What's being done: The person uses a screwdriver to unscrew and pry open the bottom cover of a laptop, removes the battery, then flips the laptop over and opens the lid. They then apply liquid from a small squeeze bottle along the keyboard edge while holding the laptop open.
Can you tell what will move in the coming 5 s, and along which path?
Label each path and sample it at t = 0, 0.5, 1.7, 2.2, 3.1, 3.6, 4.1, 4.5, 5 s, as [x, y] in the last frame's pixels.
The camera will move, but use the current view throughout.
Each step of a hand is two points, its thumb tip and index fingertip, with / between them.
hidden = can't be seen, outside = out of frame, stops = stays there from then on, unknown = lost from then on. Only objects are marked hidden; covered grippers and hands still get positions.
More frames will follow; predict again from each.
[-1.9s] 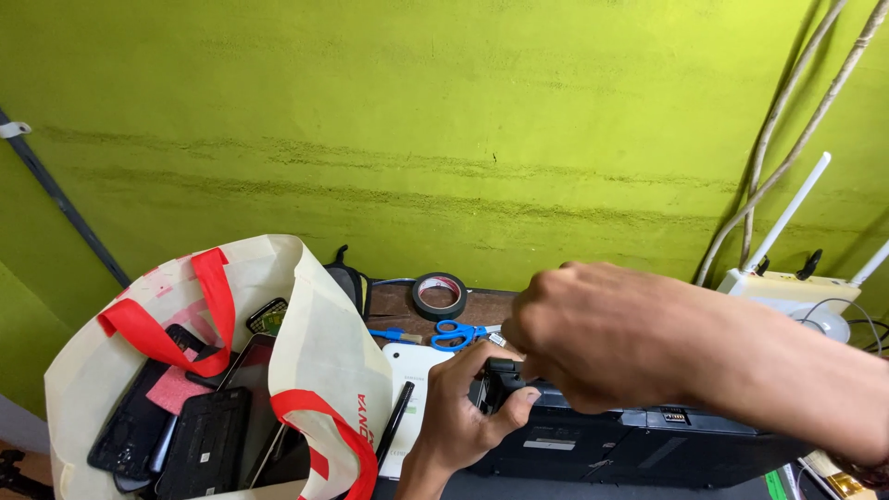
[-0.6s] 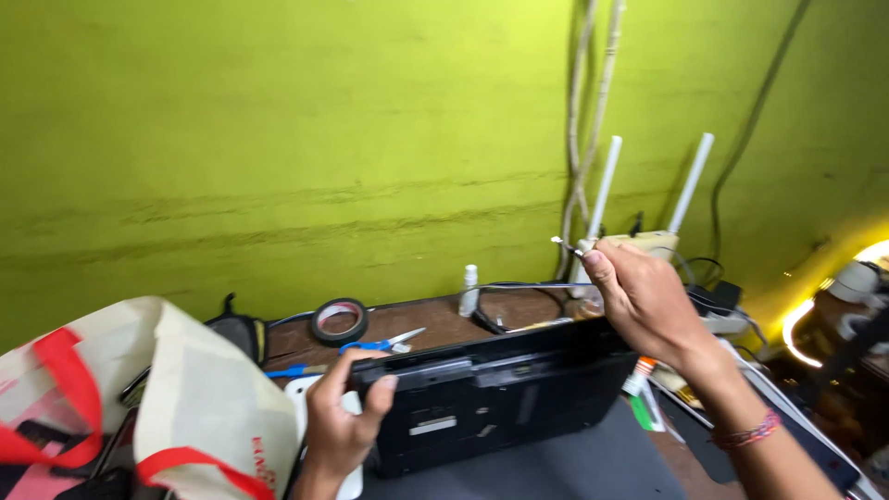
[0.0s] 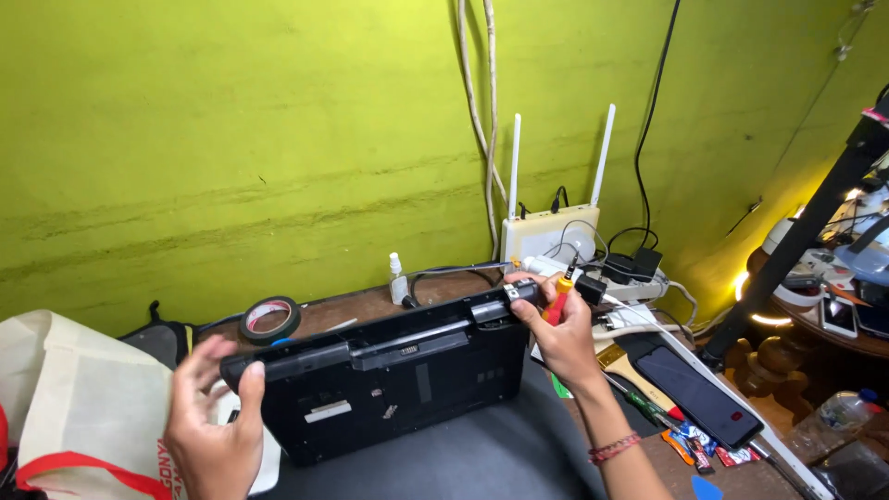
black Axioo laptop: [389, 382] [399, 369] [405, 375] [404, 376] [416, 382] [417, 384] [405, 378] [417, 387] [415, 390]
red and yellow screwdriver: [561, 294] [565, 309] [585, 327] [584, 327] [597, 328] [600, 331] [577, 326] [577, 323] [565, 343]
left hand: [252, 368]/[218, 342] [467, 337]/[467, 307] [531, 332]/[520, 305] [531, 332]/[519, 307] [537, 342]/[532, 325] [540, 336]/[534, 323] [511, 329]/[517, 293] [428, 346]/[427, 324] [424, 339]/[420, 318]
right hand: [517, 299]/[552, 303] [528, 312]/[554, 317] [552, 336]/[565, 339] [550, 337]/[565, 342] [567, 348]/[577, 346] [568, 341]/[580, 349] [546, 334]/[565, 342] [544, 328]/[564, 338] [527, 341]/[553, 355]

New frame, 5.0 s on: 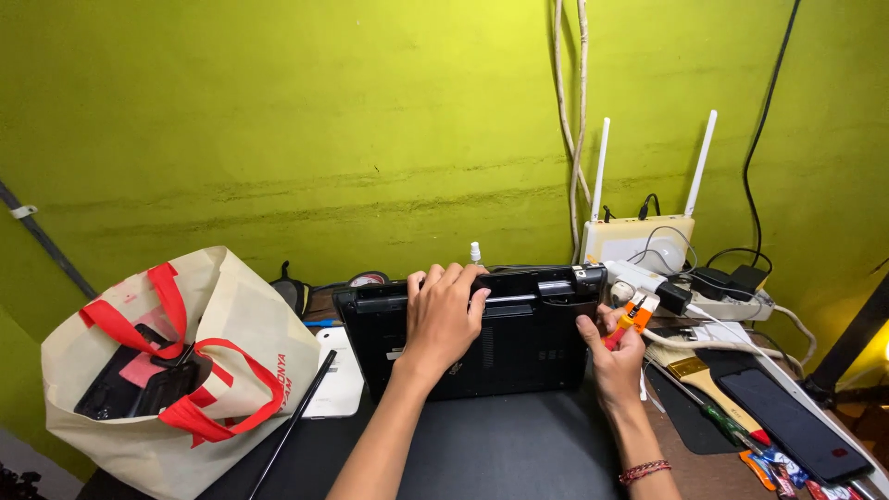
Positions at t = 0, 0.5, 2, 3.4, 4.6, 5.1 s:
black Axioo laptop: [472, 340] [470, 331] [467, 316] [475, 316] [468, 327] [462, 324]
red and yellow screwdriver: [624, 324] [617, 331] [600, 341] [599, 341] [607, 350] [609, 349]
left hand: [485, 293]/[483, 276] [504, 301]/[482, 268] [491, 290]/[478, 248] [484, 297]/[479, 250] [531, 279]/[507, 270] [516, 273]/[500, 272]
right hand: [585, 317]/[611, 335] [580, 326]/[604, 339] [569, 335]/[589, 352] [570, 335]/[589, 354] [566, 345]/[595, 354] [560, 345]/[600, 354]

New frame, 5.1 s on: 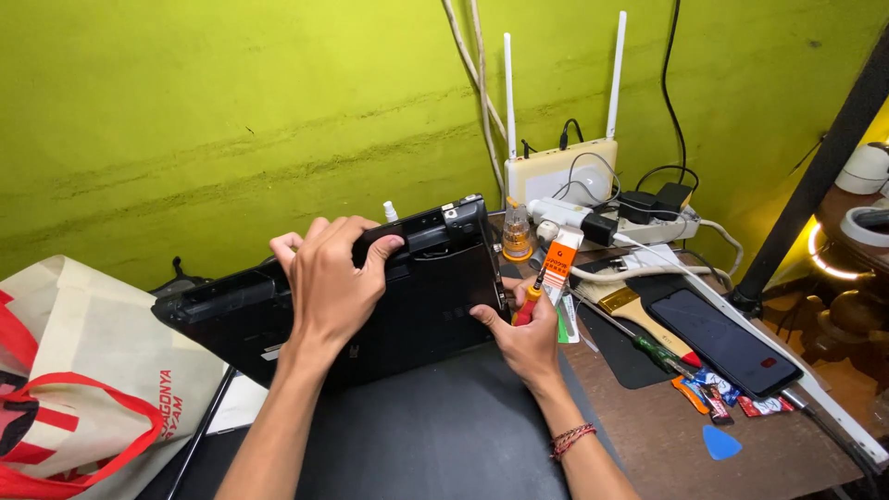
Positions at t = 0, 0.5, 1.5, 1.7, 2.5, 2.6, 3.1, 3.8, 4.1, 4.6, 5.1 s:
black Axioo laptop: [354, 306] [329, 290] [383, 279] [366, 283] [339, 301] [317, 317] [310, 423] [330, 421] [364, 405] [367, 402] [428, 386]
red and yellow screwdriver: [529, 301] [503, 305] [532, 333] [479, 365] [415, 411] [386, 435] outside outside outside [467, 354] [578, 349]
left hand: [400, 236]/[384, 237] [313, 224]/[305, 233] [319, 259]/[326, 250] [330, 265]/[341, 263] [319, 271]/[320, 244] [297, 283]/[303, 256] [183, 345]/[234, 353] [198, 389]/[245, 384] [237, 380]/[263, 383] [257, 380]/[281, 372] [297, 371]/[296, 365]
right hand: [478, 306]/[520, 308] [451, 319]/[473, 305] [418, 330]/[486, 341] [369, 349]/[437, 384] [314, 381]/[378, 420] [286, 403]/[352, 439] outside outside outside [442, 377]/[459, 386] [579, 352]/[590, 339]

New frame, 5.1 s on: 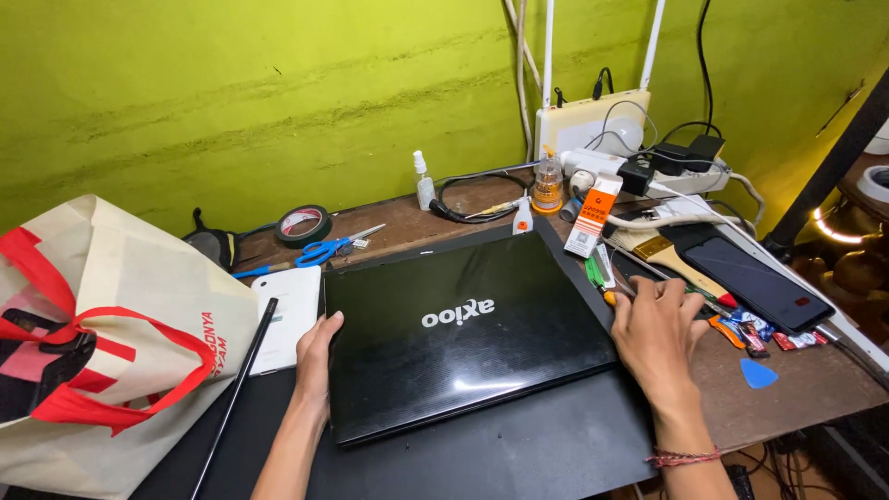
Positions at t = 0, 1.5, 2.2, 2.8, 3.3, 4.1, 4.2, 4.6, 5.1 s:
small white squeeze bottle with pointed nozzle: [522, 218] hidden [520, 216] [411, 224] stops
left hand: [337, 316]/[330, 314] [356, 326]/[339, 305] [393, 339]/[390, 324] [388, 343]/[385, 334] [390, 349]/[392, 346] [445, 441]/[449, 384] [447, 438]/[451, 390] [446, 441]/[445, 423] [444, 432]/[438, 446]
right hand: [617, 299]/[626, 288] [510, 211]/[518, 207] [516, 220]/[530, 199] [413, 225]/[422, 223] [415, 233]/[419, 218] [427, 325]/[422, 293] [443, 342]/[438, 315] [485, 465]/[486, 468] [496, 471]/[489, 459]

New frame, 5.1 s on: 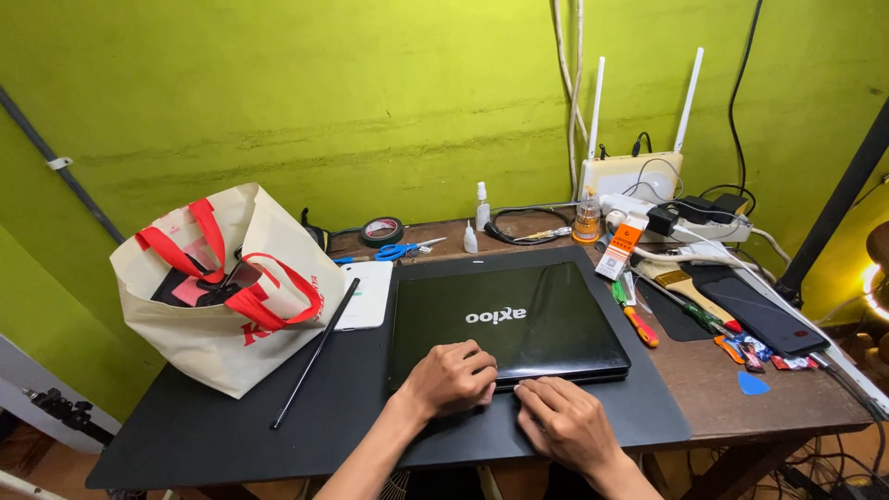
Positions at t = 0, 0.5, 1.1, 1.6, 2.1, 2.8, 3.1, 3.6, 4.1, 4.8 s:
black Axioo laptop: [503, 325] [505, 325] [502, 321] [502, 318] [503, 325] [504, 325] [505, 328] [494, 324] [470, 318] [452, 316]
left hand: [484, 372]/[479, 381] [489, 389]/[476, 373] [483, 364]/[476, 370] [482, 358]/[467, 361] [485, 375]/[464, 380] [487, 378]/[465, 381] [476, 385]/[458, 378] [416, 385]/[393, 373] [399, 376]/[366, 391] [381, 373]/[378, 372]
right hand: [521, 401]/[517, 391] [525, 400]/[521, 394] [520, 392]/[515, 387] [508, 389]/[511, 380] [512, 393]/[513, 387] [515, 395]/[513, 390] [520, 396]/[516, 393] [441, 388]/[442, 351] [415, 382]/[407, 355] [411, 378]/[399, 357]

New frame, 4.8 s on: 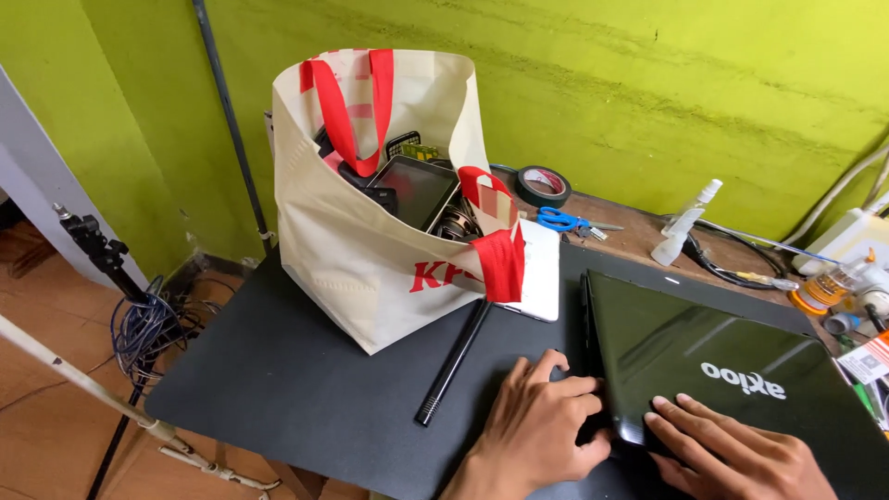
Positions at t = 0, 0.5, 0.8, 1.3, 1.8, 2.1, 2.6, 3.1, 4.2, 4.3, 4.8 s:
black Axioo laptop: [736, 392] [733, 391] [737, 394] [732, 402] [724, 406] [744, 398] [739, 405] [729, 400] [729, 400] [728, 397] [730, 380]
left hand: [606, 432]/[588, 420] [604, 433]/[585, 419] [583, 371]/[593, 369] [594, 324]/[590, 280] [592, 324]/[591, 281] [590, 325]/[591, 284] [592, 326]/[590, 289] [583, 328]/[583, 285] outside outside outside
right hand: [651, 459]/[649, 425] [649, 453]/[650, 418] [651, 462]/[654, 426] [660, 482]/[636, 433] [649, 483]/[628, 433] [660, 440]/[658, 418] [683, 434]/[684, 434] [871, 440]/[870, 410] outside outside outside

